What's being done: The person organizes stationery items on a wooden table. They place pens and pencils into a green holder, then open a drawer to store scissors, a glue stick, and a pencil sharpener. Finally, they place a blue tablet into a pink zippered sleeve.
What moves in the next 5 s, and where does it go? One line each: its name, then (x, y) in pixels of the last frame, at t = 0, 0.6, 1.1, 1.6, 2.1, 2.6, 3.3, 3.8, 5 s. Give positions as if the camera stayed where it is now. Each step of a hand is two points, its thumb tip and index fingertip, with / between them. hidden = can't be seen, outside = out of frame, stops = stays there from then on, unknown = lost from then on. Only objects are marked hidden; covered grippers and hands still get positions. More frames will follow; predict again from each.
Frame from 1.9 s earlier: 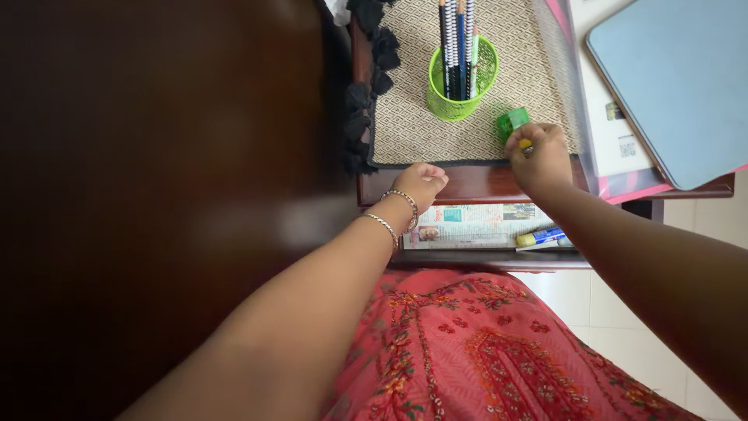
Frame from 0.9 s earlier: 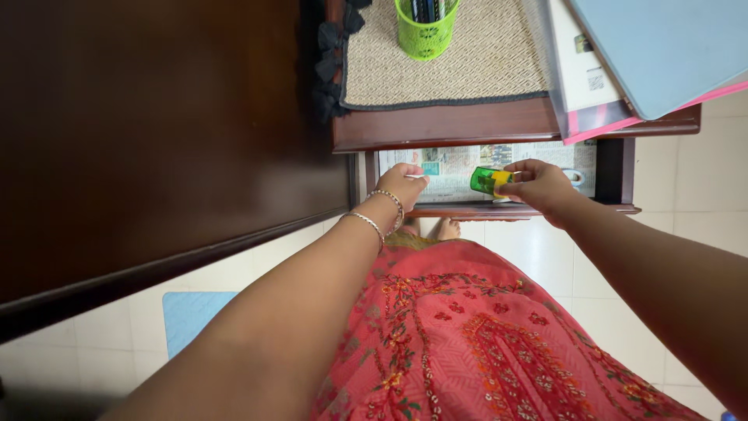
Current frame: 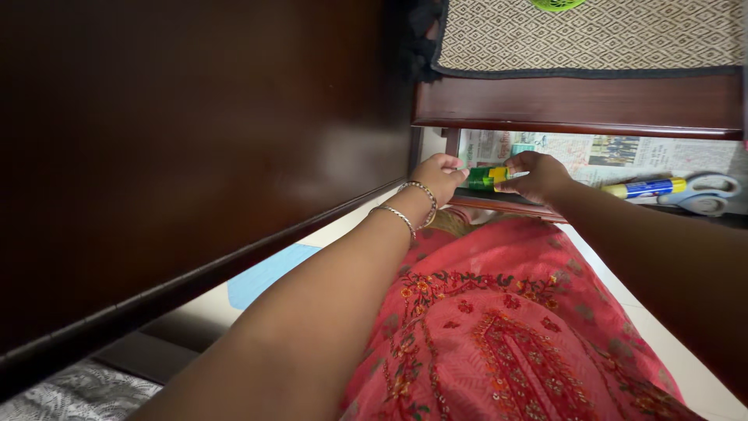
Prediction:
green and yellow pencil sharpener: (485, 178) (474, 189) hidden hidden hidden hidden hidden hidden hidden
newspaper-lined wooden drawer: (602, 170) (602, 170) (602, 170) (602, 170) (602, 170) (604, 189) (609, 186) (617, 174) (620, 156)
left hand: (465, 173)/(458, 166) (477, 179)/(471, 172) (500, 186)/(492, 176) (505, 184)/(499, 177) (500, 182)/(495, 175) (501, 180)/(495, 173) (502, 171)/(497, 165) stops
right hand: (500, 189)/(509, 168) (514, 200)/(502, 177) (592, 214)/(591, 201) (608, 233)/(615, 222) (644, 183)/(643, 175) (610, 216)/(593, 223) (611, 215)/(595, 218) (616, 194)/(598, 195) (622, 164)/(619, 146)

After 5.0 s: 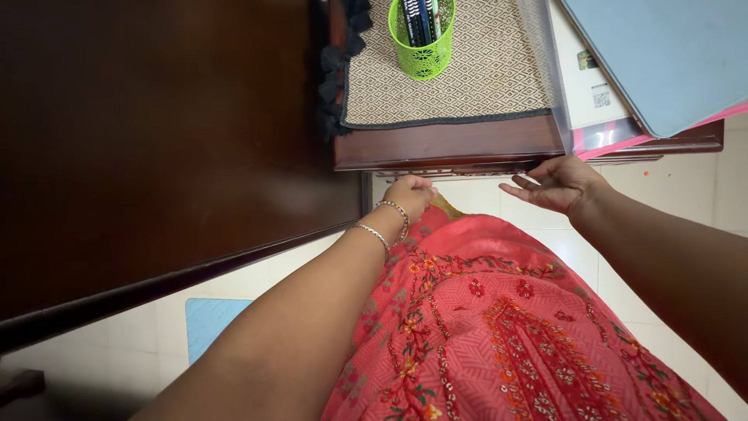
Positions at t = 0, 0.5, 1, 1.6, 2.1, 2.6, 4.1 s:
newspaper-lined wooden drawer: (508, 167) (539, 167) stops
green mesh pencil holder with pencils: (422, 41) (422, 41) (457, 47) (487, 61) (532, 107) (551, 106) (422, 76)
left hand: (438, 190)/(433, 186) (435, 164)/(430, 157) (453, 71)/(423, 64) (463, 83)/(460, 61) (509, 108)/(497, 95) (469, 171)/(451, 132) (442, 112)/(404, 54)
right hand: (532, 175)/(528, 160) (530, 180)/(528, 177) (559, 127)/(542, 131) (548, 92)/(535, 92) (549, 117)/(537, 104) (576, 116)/(560, 103) (640, 143)/(647, 154)

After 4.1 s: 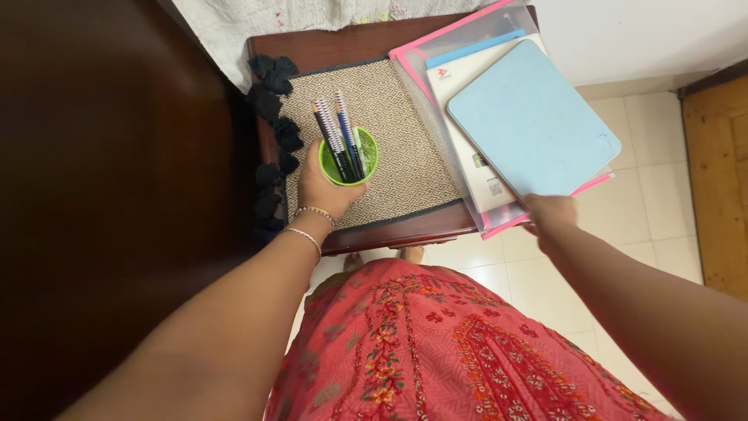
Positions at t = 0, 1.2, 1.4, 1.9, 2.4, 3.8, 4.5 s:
green mesh pencil holder with pencils: (348, 158) (336, 166) (336, 166) (336, 166) (336, 166) (300, 159) (356, 173)
light blue tablet case: (533, 123) (523, 115) (528, 114) (520, 139) (499, 185) (388, 180) (369, 185)
left hand: (369, 184)/(332, 139) (376, 212)/(340, 195) (407, 207)/(383, 193) (427, 165)/(394, 125) (424, 152)/(415, 171) (305, 183)/(302, 166) (348, 194)/(350, 181)
right hand: (524, 198)/(531, 205) (511, 157)/(509, 163) (514, 164)/(510, 165) (561, 200)/(547, 185) (570, 135)/(553, 136) (434, 160)/(433, 158) (411, 172)/(410, 177)

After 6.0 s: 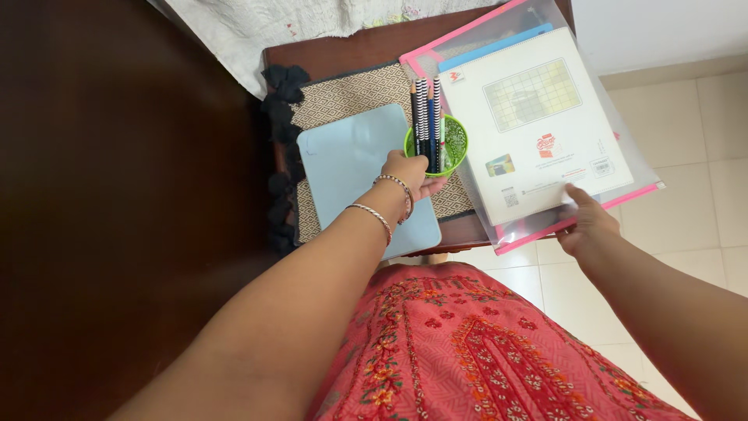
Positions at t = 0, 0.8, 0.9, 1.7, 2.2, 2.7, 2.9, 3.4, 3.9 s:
green mesh pencil holder with pencils: (436, 146) (420, 139) (421, 139) (469, 138) (470, 114) stops
clear pink-trimmed sleeve: (532, 123) (538, 125) (539, 125) (622, 164) (600, 122) (483, 101) (432, 98) (307, 132) (307, 177)
red pen: hidden hidden hidden hidden hidden hidden hidden (304, 113) (321, 180)
blue-framed LCD writing tablet: (494, 48) (489, 51) (491, 52) (559, 58) (456, 58) (334, 59) (295, 71) (331, 138) (332, 164)
left hand: (423, 164)/(418, 156) (412, 157)/(407, 148) (411, 158)/(405, 149) (447, 158)/(446, 145) (423, 145)/(384, 158) (320, 140)/(348, 151) (314, 131)/(334, 148) (242, 109)/(309, 92) (266, 165)/(293, 167)
right hand: (569, 185)/(575, 195) (573, 175)/(567, 172) (575, 176)/(567, 170) (665, 235)/(655, 210) (660, 182)/(637, 148) (551, 151)/(536, 125) (497, 134)/(494, 106) (403, 178)/(388, 148) (409, 240)/(373, 217)

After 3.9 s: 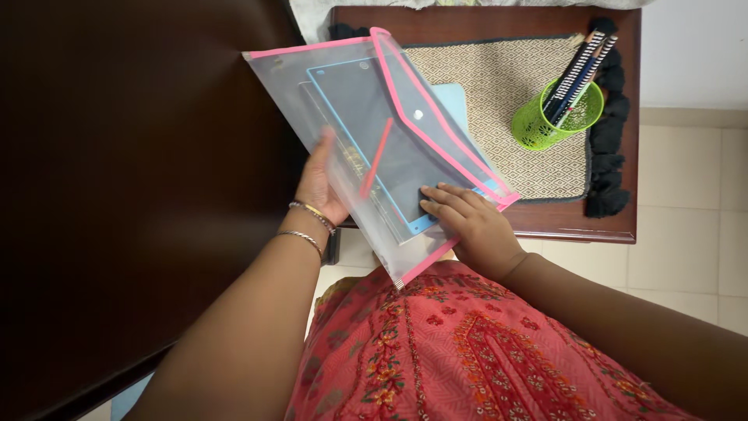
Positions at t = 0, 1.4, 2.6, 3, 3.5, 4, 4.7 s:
clear pink-trimmed sleeve: (380, 150) (392, 160) (400, 163) (400, 166) stops
red pen: (376, 158) (378, 184) (390, 182) (387, 187) (382, 190) (380, 187) (390, 195)
blue-framed LCD writing tablet: (400, 143) (411, 162) (420, 160) (420, 167) stops
left hand: (325, 133)/(348, 140) (361, 193)/(328, 180) (367, 185)/(366, 177) (362, 187)/(363, 178) (361, 185)/(360, 178) (359, 184)/(355, 169) (346, 164)/(348, 164)
right hand: (454, 234)/(424, 204) (433, 216)/(453, 166) (506, 136)/(505, 120) (509, 160)/(486, 150) (472, 155)/(449, 161) (459, 150)/(423, 150) (443, 161)/(436, 175)

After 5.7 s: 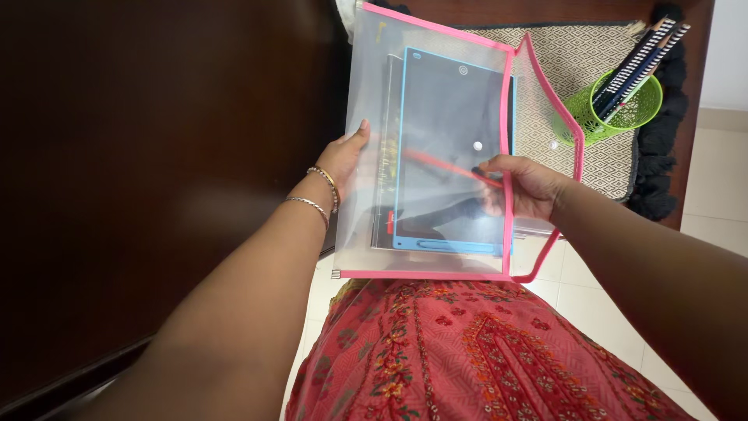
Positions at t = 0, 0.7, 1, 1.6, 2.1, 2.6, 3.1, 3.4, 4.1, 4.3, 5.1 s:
red pen: (453, 168) (509, 159) (555, 122) (674, 90) (614, 79) stops
blue-framed LCD writing tablet: (456, 152) (450, 161) (446, 157) (445, 155) (448, 156) (449, 156) (449, 160) (450, 162) (441, 161) (438, 160) (460, 148)
left hand: (367, 123)/(365, 137) (363, 144)/(355, 158) (360, 150)/(355, 166) (373, 163)/(358, 164) (373, 163)/(359, 163) (384, 159)/(360, 162) (382, 164)/(367, 165) (381, 166)/(367, 168) (378, 165)/(365, 168) (378, 165)/(366, 168) (368, 166)/(361, 168)
right hand: (485, 166)/(481, 174) (530, 192)/(524, 187) (549, 168)/(542, 160) (628, 111)/(633, 100) (616, 100)/(621, 96) (456, 199)/(454, 188) (471, 195)/(492, 170) (517, 173)/(516, 166) (491, 172)/(491, 174) (490, 168)/(490, 172) (521, 148)/(519, 153)

